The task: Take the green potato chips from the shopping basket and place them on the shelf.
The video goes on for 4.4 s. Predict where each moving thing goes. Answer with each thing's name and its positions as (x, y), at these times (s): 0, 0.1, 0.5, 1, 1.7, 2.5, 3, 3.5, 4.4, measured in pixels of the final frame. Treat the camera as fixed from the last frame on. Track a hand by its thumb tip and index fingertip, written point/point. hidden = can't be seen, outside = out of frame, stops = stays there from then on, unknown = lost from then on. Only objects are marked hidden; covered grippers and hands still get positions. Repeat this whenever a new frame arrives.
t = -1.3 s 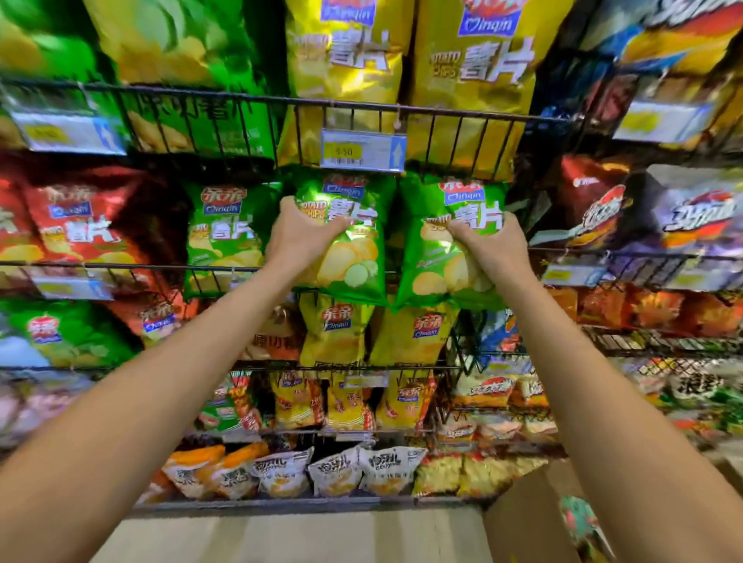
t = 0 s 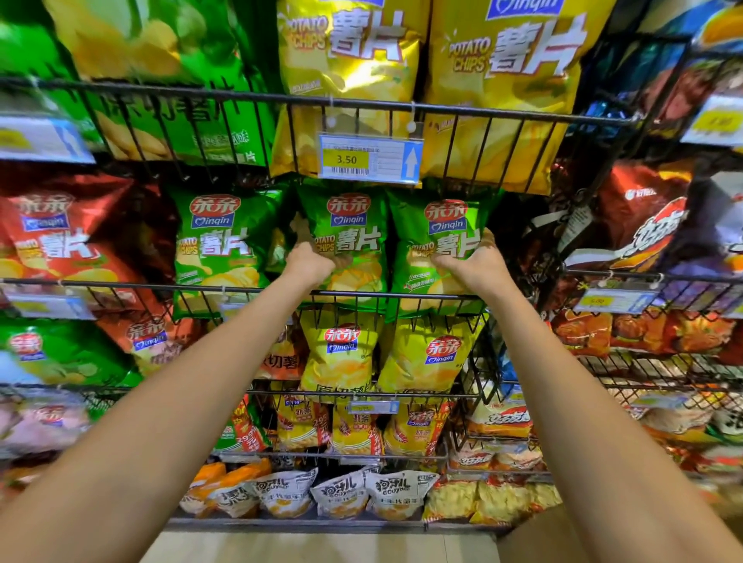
left hand: (339, 261)/(312, 252) (349, 249)/(308, 225) (350, 255)/(318, 235) (350, 257)/(315, 259) (411, 292)/(400, 252) (419, 75)/outside (425, 81)/(401, 13) (410, 99)/(390, 26) (132, 398)/(123, 310)
right hand: (431, 258)/(445, 246) (435, 253)/(464, 236) (433, 253)/(456, 245) (438, 253)/(476, 259) (457, 279)/(481, 271) (463, 82)/(471, 22) (460, 93)/(476, 43) (445, 99)/(474, 53) (173, 389)/(210, 303)

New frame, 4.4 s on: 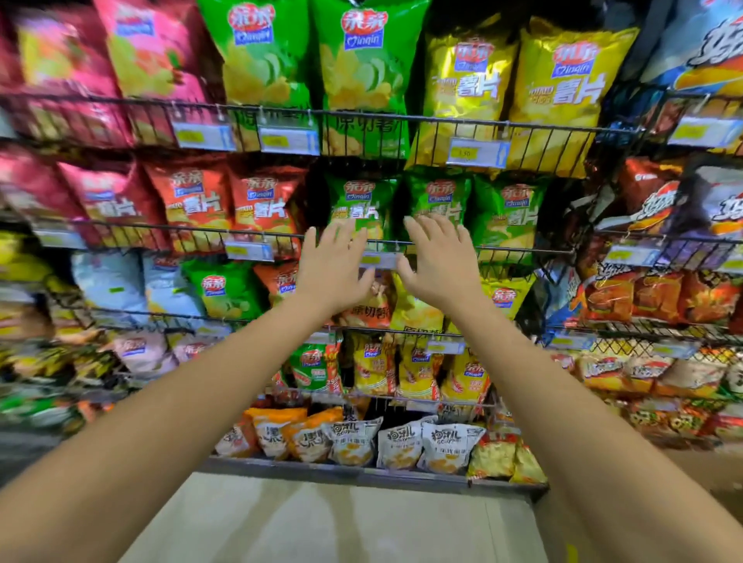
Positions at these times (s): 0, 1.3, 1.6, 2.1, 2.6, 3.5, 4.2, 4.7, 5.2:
orange potato chip bag: (282, 287) (282, 287) (282, 287) (282, 287) (282, 287) (282, 287) (282, 287) (291, 288) (308, 288)
left hand: (372, 265)/(361, 224) (205, 230)/(209, 209) (193, 230)/(199, 209) (196, 237)/(196, 211) (204, 238)/(201, 204) (201, 242)/(190, 182) (281, 325)/(274, 294) (304, 303)/(268, 292) (308, 298)/(287, 295)
right hand: (400, 256)/(410, 220) (224, 228)/(251, 213) (223, 230)/(247, 215) (224, 232)/(247, 214) (234, 237)/(258, 214) (261, 240)/(299, 195) (311, 323)/(331, 311) (351, 309)/(375, 308) (361, 303)/(384, 308)

